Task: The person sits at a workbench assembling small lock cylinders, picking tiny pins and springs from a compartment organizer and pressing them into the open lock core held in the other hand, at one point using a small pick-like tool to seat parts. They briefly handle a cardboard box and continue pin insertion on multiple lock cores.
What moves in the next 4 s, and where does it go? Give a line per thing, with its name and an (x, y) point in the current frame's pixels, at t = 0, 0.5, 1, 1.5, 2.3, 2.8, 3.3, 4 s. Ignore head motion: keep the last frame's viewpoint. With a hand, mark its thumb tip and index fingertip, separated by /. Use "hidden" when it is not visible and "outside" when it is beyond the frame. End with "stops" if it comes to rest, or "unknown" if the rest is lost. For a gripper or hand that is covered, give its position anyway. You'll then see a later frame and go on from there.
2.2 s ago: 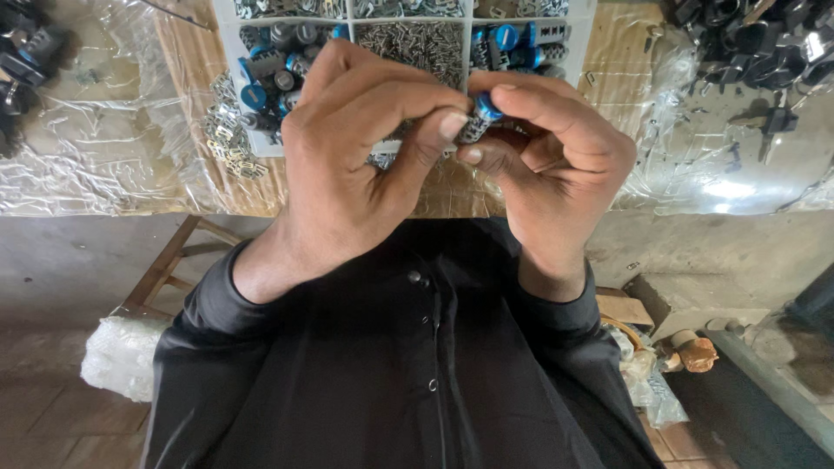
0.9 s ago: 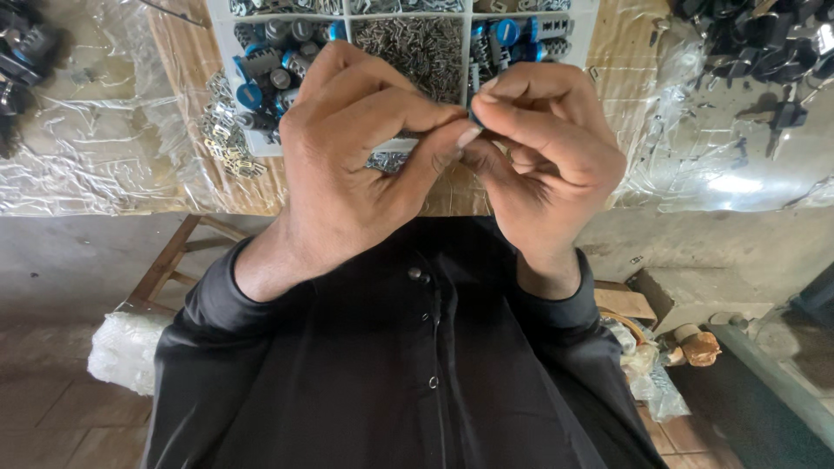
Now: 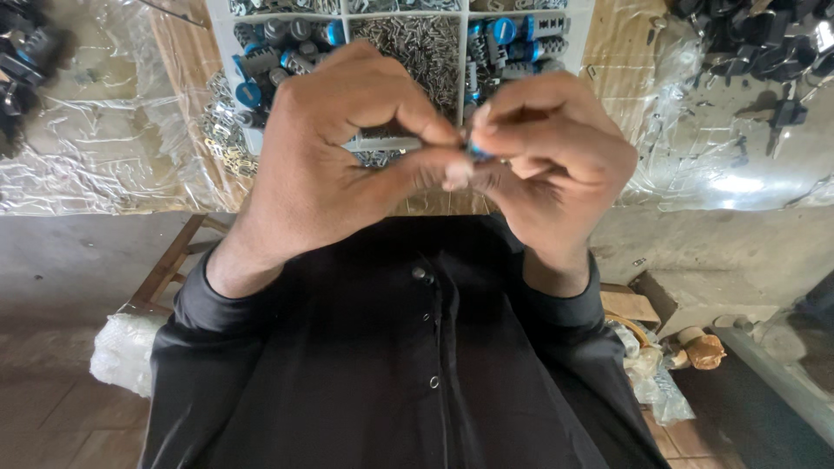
blue-capped grey lock core: (476, 149) (498, 92) (486, 109) (493, 95) (481, 111) (495, 97) (485, 106) (487, 93)
left hand: (458, 172)/(435, 158) (427, 108)/(431, 98) (455, 122)/(450, 104) (419, 92)/(419, 71) (451, 118)/(430, 109) (435, 102)/(428, 84) (467, 117)/(429, 91) (449, 111)/(423, 83)
right hand: (448, 162)/(478, 128) (476, 121)/(519, 68) (467, 124)/(502, 99) (472, 121)/(511, 71) (473, 128)/(495, 101) (476, 119)/(515, 69) (470, 118)/(511, 77) (463, 122)/(509, 75)

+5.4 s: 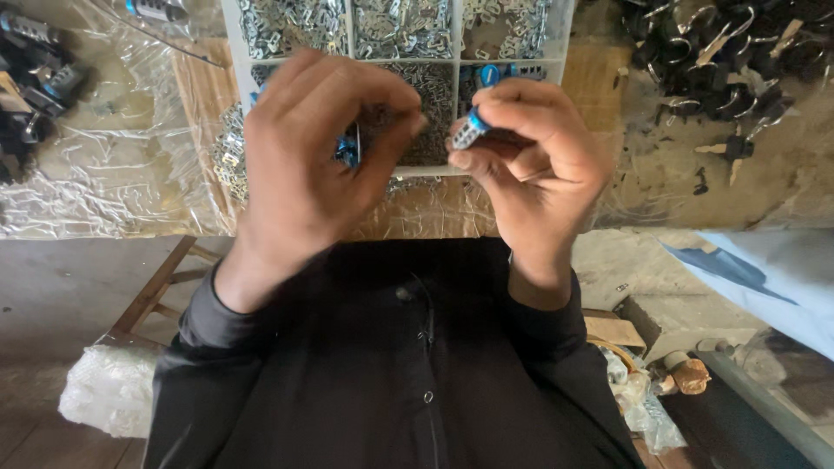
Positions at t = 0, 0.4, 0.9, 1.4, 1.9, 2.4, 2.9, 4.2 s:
blue-capped grey lock core: (469, 130) (484, 141) (539, 287) (532, 275) (639, 235) (587, 265) (474, 294) (471, 282)
left hand: (421, 101)/(415, 91) (423, 110)/(416, 91) (624, 196)/(626, 181) (455, 216)/(473, 206) (529, 231)/(550, 217) (421, 256)/(440, 240) (446, 237)/(442, 199) (442, 283)/(455, 267)
right hand: (451, 153)/(486, 113) (470, 171)/(502, 121) (519, 300)/(551, 282) (514, 292)/(543, 272) (611, 251)/(665, 226) (566, 285)/(619, 246) (466, 319)/(486, 285) (466, 295)/(477, 268)

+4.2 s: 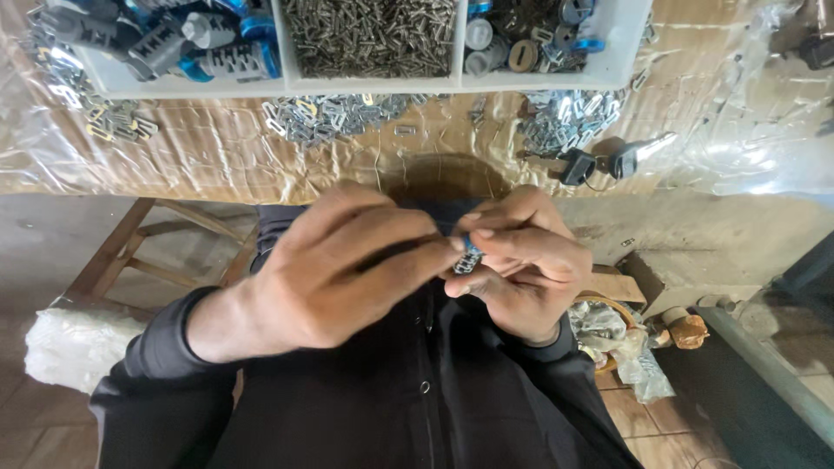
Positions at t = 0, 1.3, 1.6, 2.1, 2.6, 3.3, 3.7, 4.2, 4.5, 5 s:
blue-capped grey lock core: (468, 257) (406, 269) (398, 300) (481, 256) (483, 257) (473, 266) (470, 263) (527, 268) (547, 274) (537, 269)
left hand: (426, 259)/(445, 238) (367, 281)/(383, 264) (395, 316)/(380, 272) (262, 202)/(325, 226) (350, 280)/(363, 269) (332, 223)/(332, 219) (483, 265)/(475, 251) (470, 228)/(491, 190) (493, 214)/(497, 166) (447, 208)/(464, 167)
right hand: (460, 275)/(478, 235) (407, 292)/(400, 244) (397, 339)/(382, 287) (478, 290)/(489, 230) (482, 290)/(492, 239) (459, 299)/(487, 230) (470, 288)/(477, 244) (523, 295)/(542, 247) (530, 303)/(562, 256) (528, 306)/(556, 258)

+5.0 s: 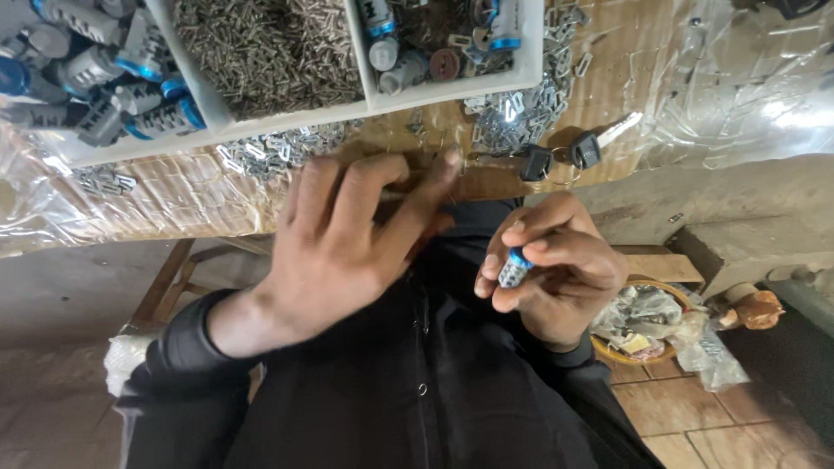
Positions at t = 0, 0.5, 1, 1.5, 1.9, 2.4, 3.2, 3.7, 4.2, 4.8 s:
blue-capped grey lock core: (515, 268) (460, 269) (421, 261) (522, 282) (430, 263) (368, 277) (355, 303) (371, 277) (393, 264) (359, 264)
left hand: (422, 215)/(428, 175) (431, 276)/(427, 268) (412, 301)/(406, 278) (429, 203)/(436, 200) (413, 274)/(414, 266) (339, 292)/(327, 285) (276, 221)/(190, 180) (279, 236)/(226, 192) (335, 299)/(321, 303) (276, 235)/(234, 220)
right hand: (510, 307)/(532, 255) (456, 293)/(469, 245) (421, 289)/(420, 241) (516, 315)/(529, 261) (429, 297)/(438, 244) (368, 310)/(370, 260) (361, 334)/(349, 287) (377, 311)/(373, 256) (398, 287)/(393, 237) (363, 289)/(352, 241)

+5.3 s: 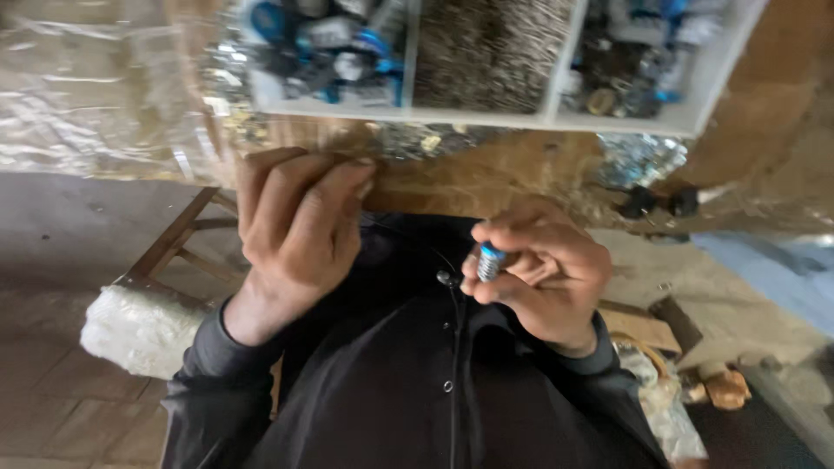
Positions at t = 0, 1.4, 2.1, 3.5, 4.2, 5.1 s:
blue-capped grey lock core: (490, 262) (614, 279) (470, 313) hidden hidden hidden
black-headed keys on a ring: (665, 202) (480, 295) (388, 329) hidden hidden hidden
blue-capped grey lock core: hidden hidden hidden (654, 16) outside (558, 18)
left hand: (358, 174)/(371, 169) (551, 306)/(527, 275) (438, 339)/(436, 316) outside/(726, 464) (443, 53)/(440, 33) (494, 55)/(478, 32)
right hand: (477, 281)/(496, 231) (613, 273)/(621, 264) (487, 312)/(510, 289) (671, 43)/outside outside (549, 72)/outside

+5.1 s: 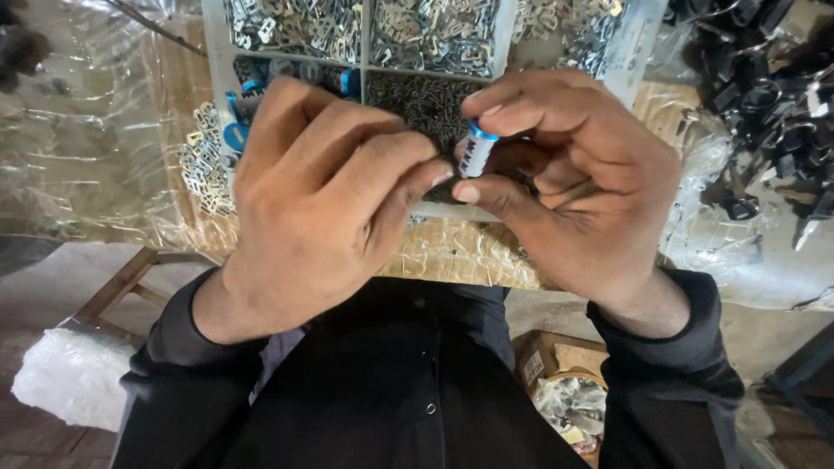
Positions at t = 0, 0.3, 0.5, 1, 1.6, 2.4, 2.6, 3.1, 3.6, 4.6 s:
blue-capped grey lock core: (476, 150) (491, 139) (508, 144) (501, 156) (496, 168) (488, 171) (487, 169) (478, 166) (483, 156) (477, 159)
left hand: (431, 167)/(415, 157) (431, 155)/(439, 141) (425, 161)/(420, 145) (475, 169)/(457, 148) (476, 175)/(457, 162) (473, 169)/(450, 159) (472, 170)/(450, 161) (474, 182)/(449, 164) (460, 171)/(446, 152) (461, 178)/(448, 161)
right hand: (472, 185)/(493, 112) (487, 176)/(512, 105) (482, 181)/(516, 113) (494, 185)/(531, 136) (501, 186)/(528, 151) (502, 185)/(521, 160) (491, 185)/(514, 155) (491, 184)/(504, 165) (504, 184)/(525, 144) (482, 159)/(501, 140)

